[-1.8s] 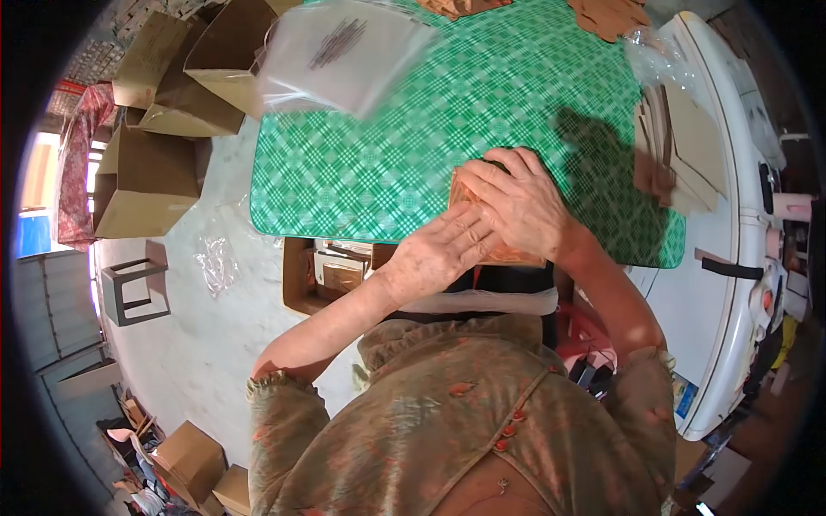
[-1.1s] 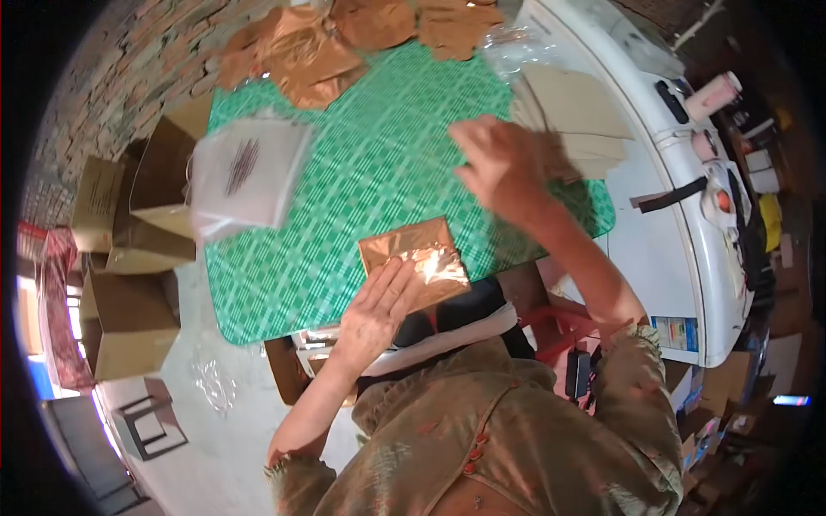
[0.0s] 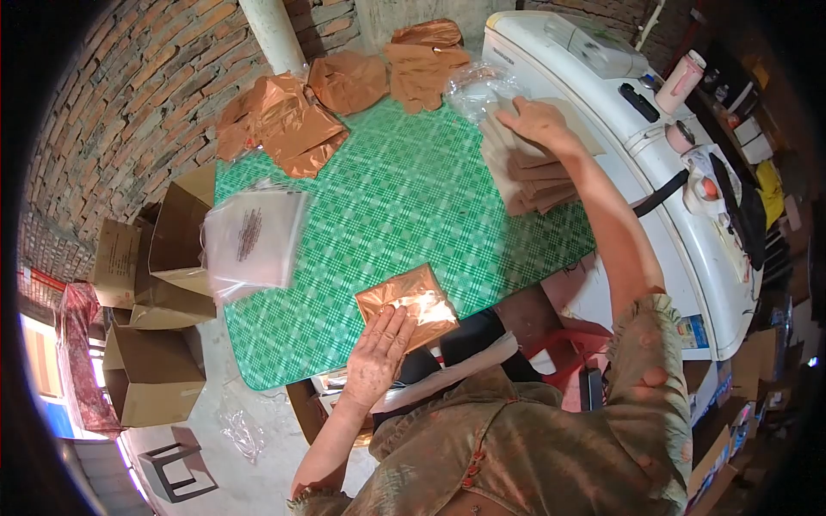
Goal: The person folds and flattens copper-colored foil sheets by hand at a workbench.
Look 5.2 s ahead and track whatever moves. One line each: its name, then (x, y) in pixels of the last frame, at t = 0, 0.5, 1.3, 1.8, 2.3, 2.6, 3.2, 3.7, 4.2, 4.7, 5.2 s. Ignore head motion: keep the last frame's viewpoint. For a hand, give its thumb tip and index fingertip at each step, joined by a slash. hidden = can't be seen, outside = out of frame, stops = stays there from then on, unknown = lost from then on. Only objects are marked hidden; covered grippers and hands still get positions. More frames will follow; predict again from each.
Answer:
folded copper foil sheet: (407, 307) (407, 307) (417, 312) (417, 315) (414, 310) (394, 276) (407, 255) (403, 252) (404, 252) (402, 250) (405, 268)
beige cardboard backing card: (552, 129) (475, 159) (366, 230) (376, 235) (382, 229) (387, 241) (402, 256) (401, 258) (400, 257) (398, 254) (398, 273)
left hand: (401, 347)/(412, 318) (402, 348)/(412, 318) (396, 353)/(406, 322) (398, 349)/(409, 326) (361, 325)/(375, 317) (345, 274)/(356, 282) (366, 230)/(375, 233) (346, 249)/(351, 248) (401, 255)/(380, 220) (412, 257)/(388, 223) (416, 279)/(398, 241)
right hand: (499, 113)/(516, 108) (446, 161)/(447, 159) (352, 228)/(346, 200) (431, 280)/(414, 264) (440, 249)/(421, 230) (457, 265)/(437, 248) (405, 200)/(412, 215) (399, 200)/(411, 214) (398, 204)/(409, 209) (439, 214)/(435, 203) (451, 269)/(447, 244)

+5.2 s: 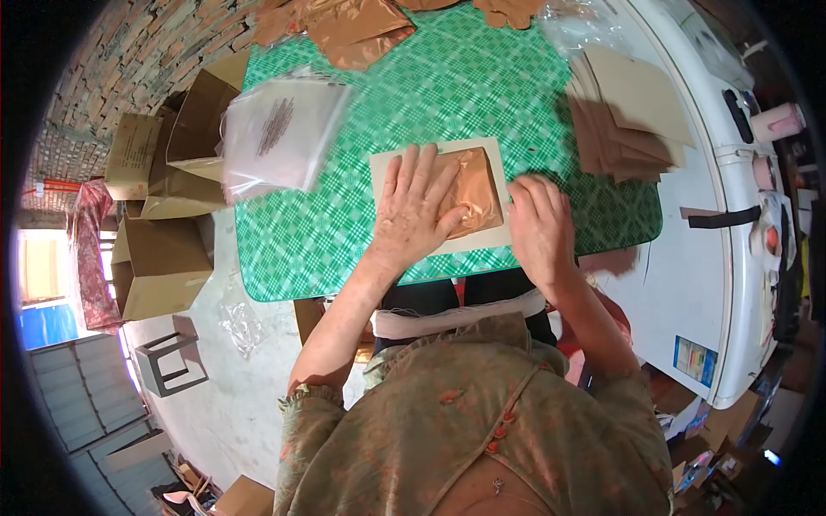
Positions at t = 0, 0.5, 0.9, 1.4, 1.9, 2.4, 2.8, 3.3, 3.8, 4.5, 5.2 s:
thin white ribbon: hidden hidden hidden hidden hidden (396, 324) (396, 337) (373, 354) (427, 364) (424, 338) (417, 322)
left hand: (463, 212)/(452, 163) (454, 208)/(454, 165) (448, 200)/(447, 158) (435, 198)/(425, 159) (379, 322)/(379, 314) (379, 325)/(378, 317) (397, 345)/(397, 340) (336, 312)/(332, 301) (429, 372)/(432, 357) (422, 349)/(425, 339) (413, 330)/(421, 315)
right hand: (506, 212)/(510, 183) (444, 215)/(465, 157) (442, 214)/(468, 157) (478, 258)/(482, 228) (432, 319)/(434, 314) (410, 318)/(414, 316) (400, 330)/(396, 327) (403, 381)/(404, 380) (435, 350)/(430, 348) (428, 301)/(426, 297) (422, 288)/(417, 288)

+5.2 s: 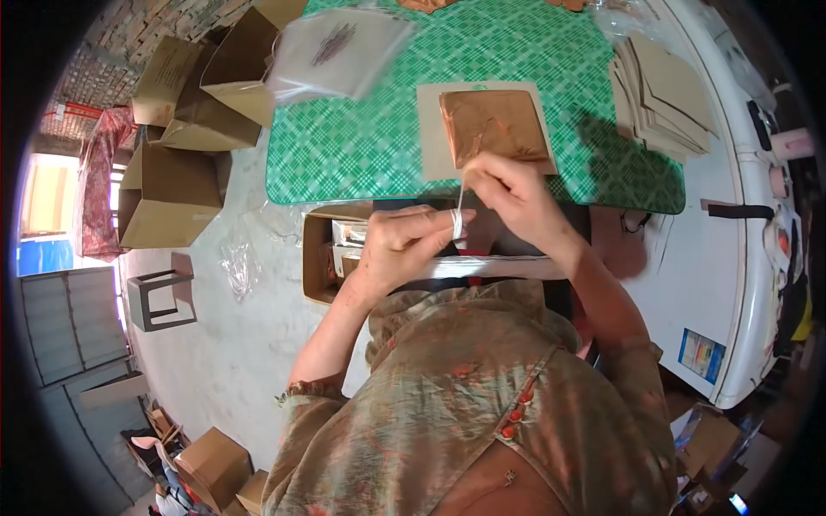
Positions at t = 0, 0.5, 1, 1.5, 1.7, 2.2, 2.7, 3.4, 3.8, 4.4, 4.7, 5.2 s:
thin white ribbon: (458, 222) (441, 209) (459, 222) (453, 207) (450, 208) (455, 223) (454, 218) (417, 167) (436, 159) (417, 138) (412, 126) (418, 106)
left hand: (451, 231)/(463, 215) (435, 214)/(447, 194) (449, 232)/(463, 215) (449, 228)/(461, 199) (445, 225)/(455, 204) (449, 234)/(457, 224) (443, 222)/(455, 229) (411, 181)/(408, 177) (428, 163)/(424, 158) (407, 139)/(411, 143) (402, 127)/(409, 134) (410, 108)/(417, 115)
right hand: (470, 185)/(465, 186) (443, 268)/(446, 268) (466, 209)/(470, 212) (463, 203)/(464, 204) (452, 239)/(457, 239) (466, 208)/(477, 214) (448, 234)/(451, 217) (507, 138)/(504, 101) (473, 102)/(476, 80) (466, 99)/(472, 89) (467, 98)/(473, 90) (472, 94)/(482, 87)

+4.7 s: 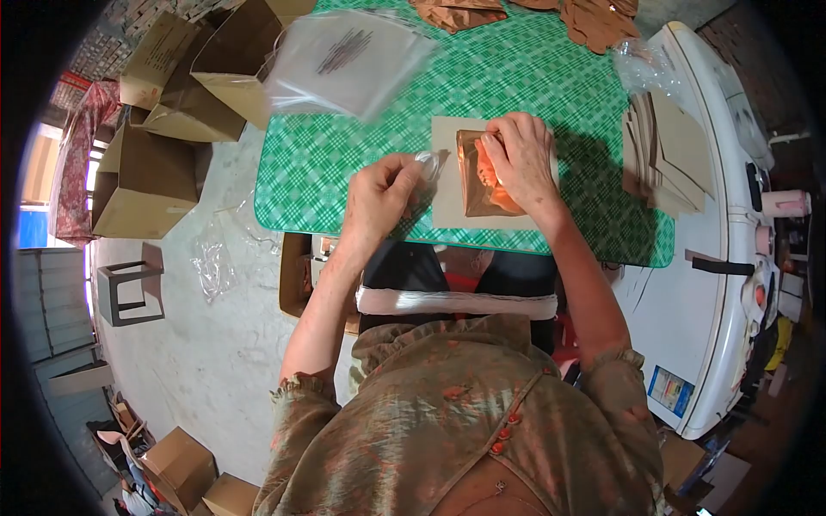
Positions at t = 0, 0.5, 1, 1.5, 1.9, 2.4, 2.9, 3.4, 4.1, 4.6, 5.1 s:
thin white ribbon: (426, 164) (434, 141) hidden hidden hidden hidden hidden hidden hidden hidden hidden
left hand: (416, 165)/(420, 171) (426, 143)/(431, 151) (466, 168)/(476, 163) (442, 173)/(465, 156) (438, 176)/(457, 153) (454, 178)/(458, 163) (474, 189)/(477, 164) (473, 187)/(473, 163) (462, 182)/(471, 158) (446, 159)/(455, 134) (447, 161)/(457, 136)
right hand: (486, 140)/(493, 131) (492, 136)/(502, 129) (514, 124)/(514, 123) (514, 124)/(512, 124) (509, 125)/(512, 121) (506, 126)/(511, 120) (490, 138)/(502, 122) (489, 143)/(494, 127) (465, 197)/(475, 142) stops

